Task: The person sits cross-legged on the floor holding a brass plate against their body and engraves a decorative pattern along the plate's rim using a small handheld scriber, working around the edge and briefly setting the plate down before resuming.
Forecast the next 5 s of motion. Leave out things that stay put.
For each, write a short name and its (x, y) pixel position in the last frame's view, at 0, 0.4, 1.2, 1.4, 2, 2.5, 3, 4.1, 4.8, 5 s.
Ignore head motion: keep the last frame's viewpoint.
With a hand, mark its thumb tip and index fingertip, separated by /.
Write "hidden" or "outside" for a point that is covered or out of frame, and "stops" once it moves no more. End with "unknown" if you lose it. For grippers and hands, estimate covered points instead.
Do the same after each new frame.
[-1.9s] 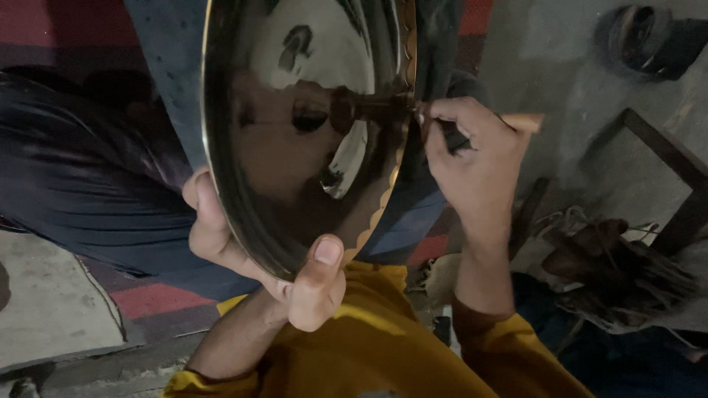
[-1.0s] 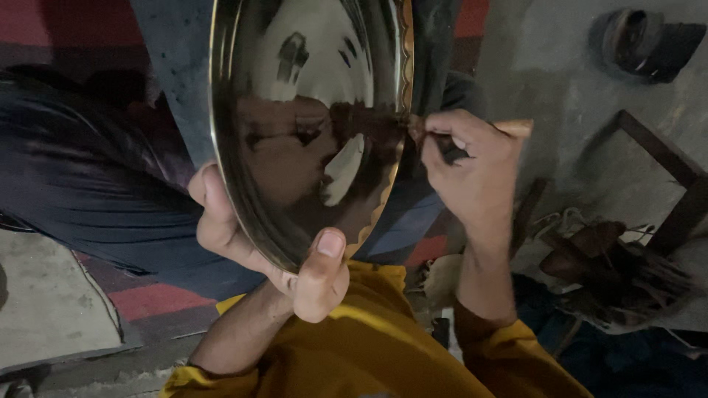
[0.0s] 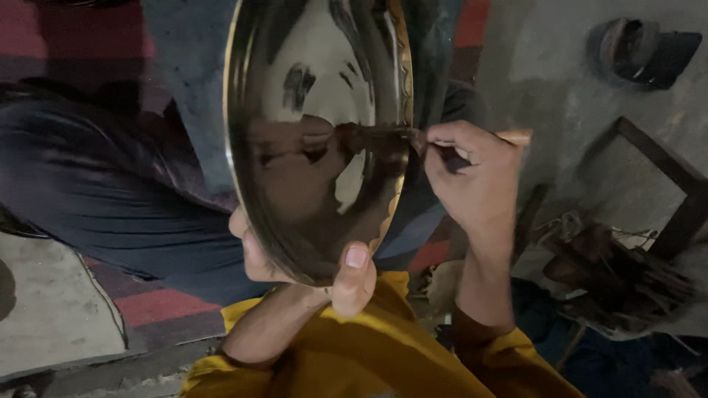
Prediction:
shiny brass plate with scalloped rim: (317, 116) (312, 115) (277, 109) (288, 112) (299, 111) (311, 111) (300, 115) (302, 121) stops
wooden-handled scriber: (469, 136) (468, 131) (482, 117) (475, 104) (475, 101) (484, 92) (476, 119) (475, 132) (470, 143) (473, 141)
left hand: (361, 247)/(366, 239) (386, 258)/(384, 255) (299, 247)/(308, 239) (307, 248)/(310, 246) (320, 249)/(323, 236) (325, 241)/(330, 238) (318, 248)/(323, 248) (343, 239)/(334, 252) (358, 240)/(360, 258) (350, 224)/(348, 241)
right hand: (431, 145)/(431, 134) (426, 148)/(425, 140) (433, 110)/(440, 101) (425, 96)/(432, 91) (422, 83)/(427, 85) (436, 101)/(434, 99) (424, 113)/(430, 109) (427, 141)/(430, 137) (427, 135)/(433, 129) (429, 145)/(431, 135)

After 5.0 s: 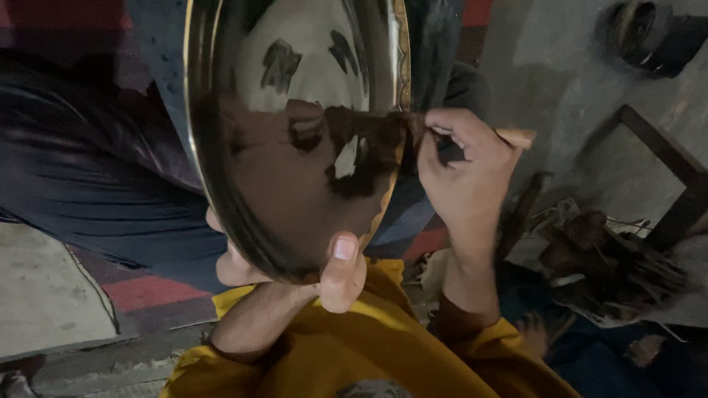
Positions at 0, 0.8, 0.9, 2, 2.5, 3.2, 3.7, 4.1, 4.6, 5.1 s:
shiny brass plate with scalloped rim: (298, 107) (287, 108) (278, 102) (299, 95) (302, 93) (299, 93) (303, 92) (294, 99) (303, 99) (293, 102)
wooden-handled scriber: (470, 127) (488, 113) (501, 108) (478, 85) (489, 71) (481, 94) (480, 97) (470, 116) (479, 107) (470, 125)
left hand: (343, 211)/(340, 228) (285, 215)/(253, 220) (270, 195)/(240, 192) (310, 235)/(313, 233) (311, 231)/(310, 227) (302, 224)/(315, 230) (331, 217)/(332, 228) (328, 229)/(327, 241) (331, 231)/(333, 234) (349, 233)/(338, 245)
right hand: (426, 130)/(428, 120) (436, 126)/(438, 116) (449, 115)/(451, 109) (427, 65)/(434, 64) (435, 79)/(437, 78) (423, 96)/(430, 90) (430, 104)/(431, 94) (428, 111)/(433, 104) (430, 118)/(433, 112) (424, 127)/(426, 115)

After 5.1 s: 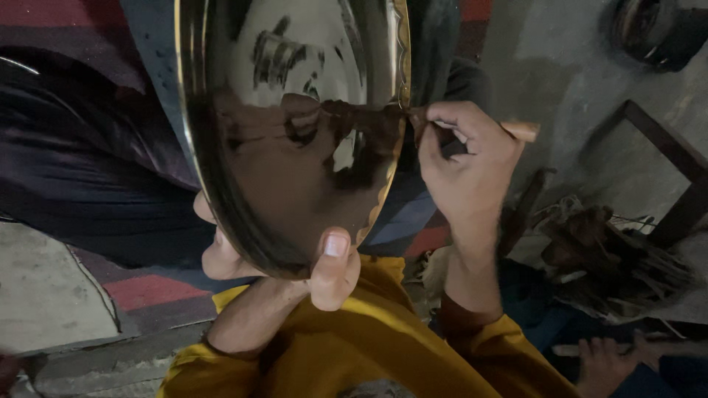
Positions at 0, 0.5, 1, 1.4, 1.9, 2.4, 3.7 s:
shiny brass plate with scalloped rim: (293, 99) (303, 99) (243, 74) (264, 66) (287, 80) (297, 84) (299, 85)
wooden-handled scriber: (471, 122) (474, 117) (481, 102) (490, 83) (473, 81) (480, 84) (483, 91)
left hand: (350, 231)/(339, 243) (370, 229)/(347, 250) (216, 180)/(73, 96) (297, 199)/(219, 154) (323, 214)/(314, 225) (324, 222)/(319, 225) (330, 228)/(338, 222)
right hand: (426, 124)/(427, 112) (432, 133)/(431, 120) (433, 107)/(433, 98) (439, 75)/(449, 66) (418, 66)/(428, 67) (428, 69)/(434, 67) (426, 97)/(431, 92)

